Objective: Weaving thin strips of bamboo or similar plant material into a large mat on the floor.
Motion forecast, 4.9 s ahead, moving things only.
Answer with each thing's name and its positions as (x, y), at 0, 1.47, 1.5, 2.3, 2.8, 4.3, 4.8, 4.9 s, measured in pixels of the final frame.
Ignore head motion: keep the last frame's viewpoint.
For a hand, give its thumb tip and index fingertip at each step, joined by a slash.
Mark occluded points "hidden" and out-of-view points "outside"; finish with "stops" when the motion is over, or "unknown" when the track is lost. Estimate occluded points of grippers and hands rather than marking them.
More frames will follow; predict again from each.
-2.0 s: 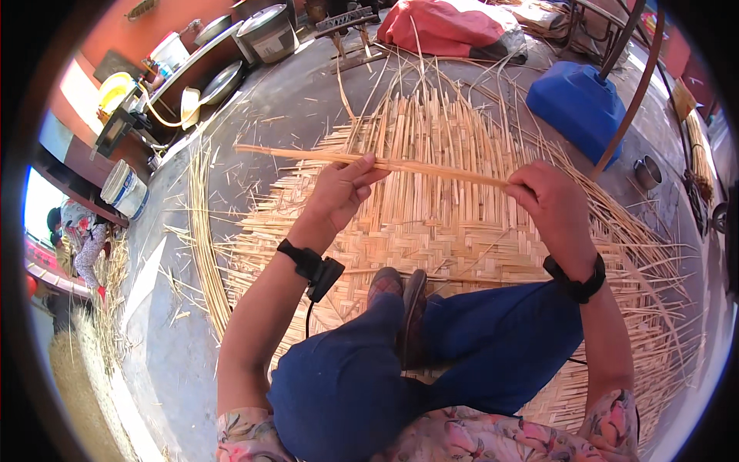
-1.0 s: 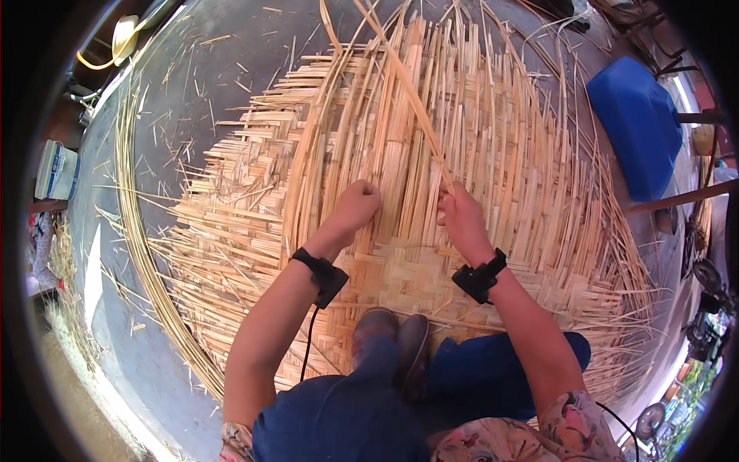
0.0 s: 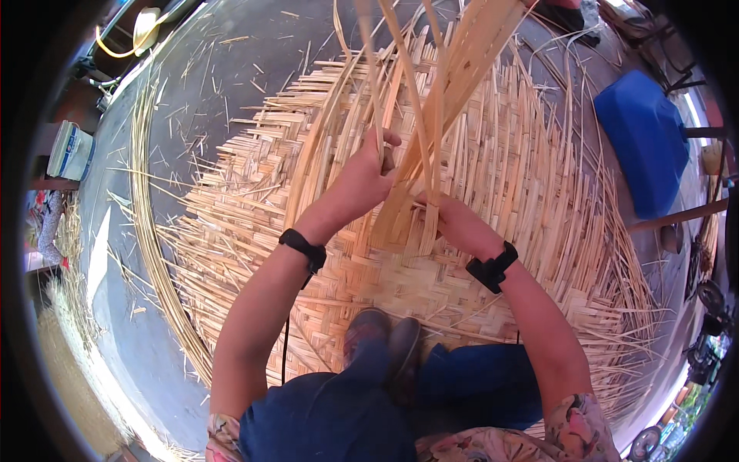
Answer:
long flat bamboo strips (bunch): (430, 194) (338, 221) (334, 226) (339, 247) (327, 228) (294, 219) stops
left hand: (404, 179)/(399, 141) (276, 188)/(288, 174) (284, 186)/(295, 174) (308, 183)/(312, 184) (279, 186)/(278, 183) (245, 201)/(245, 207) (231, 190)/(278, 186) (224, 197)/(272, 186)
right hand: (422, 215)/(418, 205) (352, 236)/(357, 226) (352, 237)/(356, 229) (357, 250)/(353, 240) (348, 232)/(341, 197) (281, 208)/(280, 204) (232, 158)/(233, 148) (250, 164)/(251, 151)

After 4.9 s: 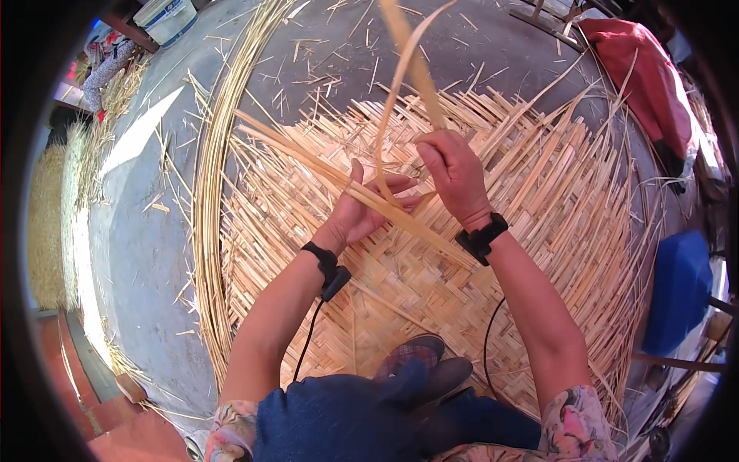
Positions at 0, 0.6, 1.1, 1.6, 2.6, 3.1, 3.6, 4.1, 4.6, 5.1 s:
long flat bamboo strips (bunch): (413, 225) (420, 239) (437, 253) (483, 245) (465, 245) (452, 244) (452, 254) (490, 258) (473, 271) (476, 272)
left hand: (354, 158)/(410, 179) (335, 187)/(339, 190) (394, 198)/(403, 161) (476, 197)/(447, 207) (401, 185)/(404, 174) (387, 183)/(392, 176) (375, 173)/(380, 165) (382, 167)/(386, 159) (397, 208)/(401, 189) (434, 286)/(460, 271)
right hand: (418, 150)/(419, 137) (485, 169)/(489, 149) (445, 269)/(450, 259) (473, 264)/(474, 269) (482, 247)/(481, 237) (528, 310)/(533, 314) (519, 307)/(523, 312) (537, 309)/(540, 314) (514, 312)/(522, 314) (514, 301)/(520, 308)

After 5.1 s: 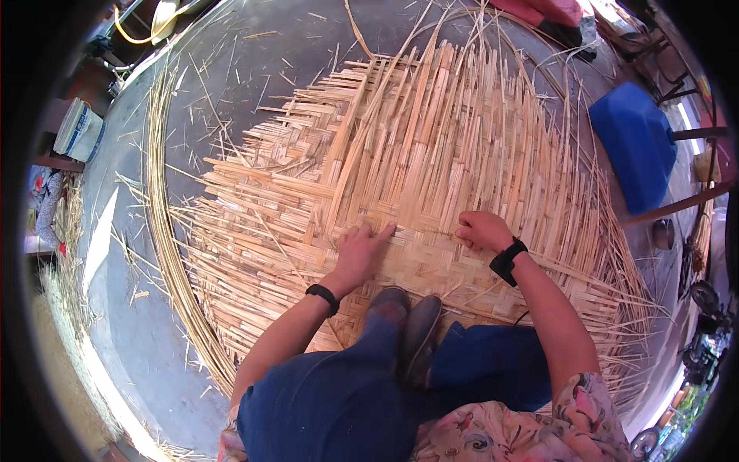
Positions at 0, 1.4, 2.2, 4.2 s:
long flat bamboo strips (bunch): (410, 222) (565, 303) (536, 270) hidden
left hand: (376, 251)/(392, 227) (396, 249)/(386, 206) unknown
right hand: (459, 231)/(469, 235) (619, 345)/(618, 348) (603, 301)/(599, 306) (636, 379)/(644, 361)

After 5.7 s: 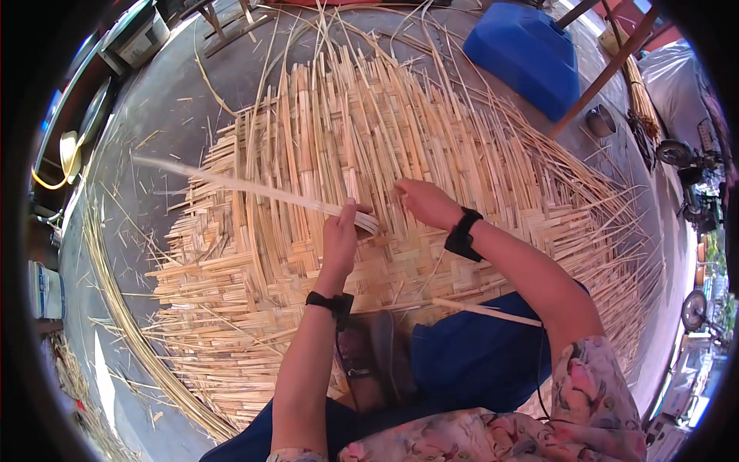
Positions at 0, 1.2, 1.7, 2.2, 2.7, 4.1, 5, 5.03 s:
long flat bamboo strips (bunch): (352, 217) (435, 211) (412, 199) (419, 183) (510, 198) (472, 189) stops
left hand: (351, 199)/(370, 210) (359, 266)/(336, 228) (414, 190)/(424, 192) (429, 178)/(436, 185) (469, 188)/(451, 179) (475, 174)/(476, 177) (484, 183)/(481, 190) (481, 181)/(479, 189)
right hand: (398, 202)/(400, 189) (466, 186)/(461, 178) (465, 176)/(465, 170) (459, 158)/(454, 175) (526, 178)/(520, 177) (520, 185)/(518, 172) (505, 199)/(507, 194) (504, 198)/(506, 194)

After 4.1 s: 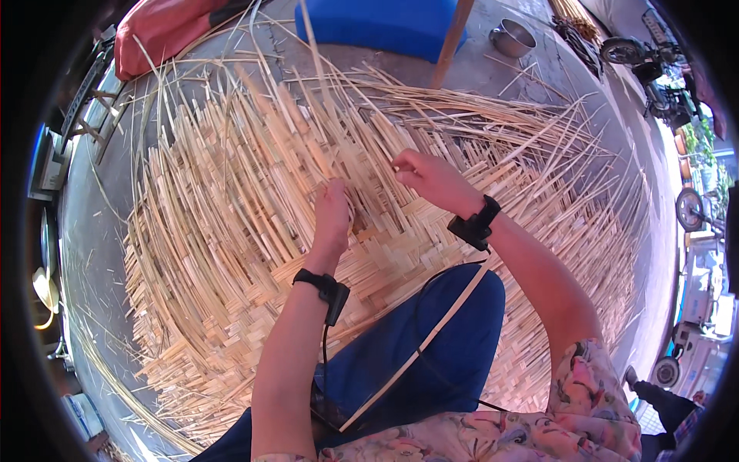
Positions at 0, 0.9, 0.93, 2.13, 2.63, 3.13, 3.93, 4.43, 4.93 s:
long flat bamboo strips (bunch): (344, 202) (339, 209) (337, 208) (366, 198) (381, 212) (384, 215) (377, 215) (423, 182) (416, 193)
left hand: (339, 185)/(347, 184) (347, 195)/(352, 201) (343, 194)/(349, 201) (345, 220)/(353, 228) (373, 250)/(375, 263) (355, 275)/(315, 246) (377, 196)/(397, 197) (398, 167)/(408, 176) (386, 264)/(364, 226)
right hand: (394, 178)/(393, 160) (393, 193)/(394, 187) (393, 193)/(394, 187) (369, 212)/(371, 192) (404, 190)/(406, 183) (420, 201)/(428, 196) (414, 160)/(414, 151) (425, 197)/(422, 179) (446, 167)/(443, 158)

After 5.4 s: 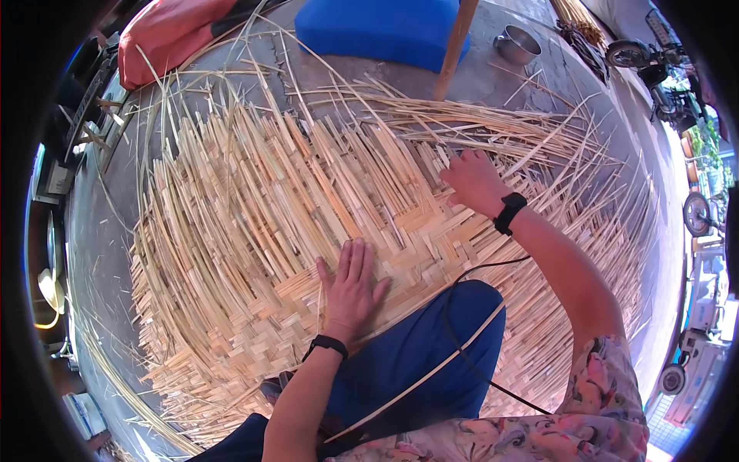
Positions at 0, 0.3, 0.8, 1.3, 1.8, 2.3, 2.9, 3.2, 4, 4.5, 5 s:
long flat bamboo strips (bunch): (418, 214) (352, 251) (352, 251) (352, 251) (352, 251) hidden hidden hidden hidden hidden hidden
single thin bamboo strip: (427, 377) (427, 377) (427, 377) (427, 377) (427, 377) (424, 429) (409, 408) (187, 461) (149, 336) (157, 339) (172, 322)
left hand: (388, 280)/(369, 244) (388, 278)/(369, 243) (300, 286)/(289, 272) (359, 295)/(316, 270) (347, 312)/(325, 279) (457, 438)/(451, 429) (411, 443)/(398, 431) outside (159, 375)/(155, 359) (162, 334)/(163, 322) (185, 347)/(179, 327)
right hand: (446, 198)/(438, 185) (436, 228)/(410, 209) (371, 241)/(377, 235) (347, 236)/(356, 218) (535, 259)/(562, 248) (699, 341)/(690, 332) unknown

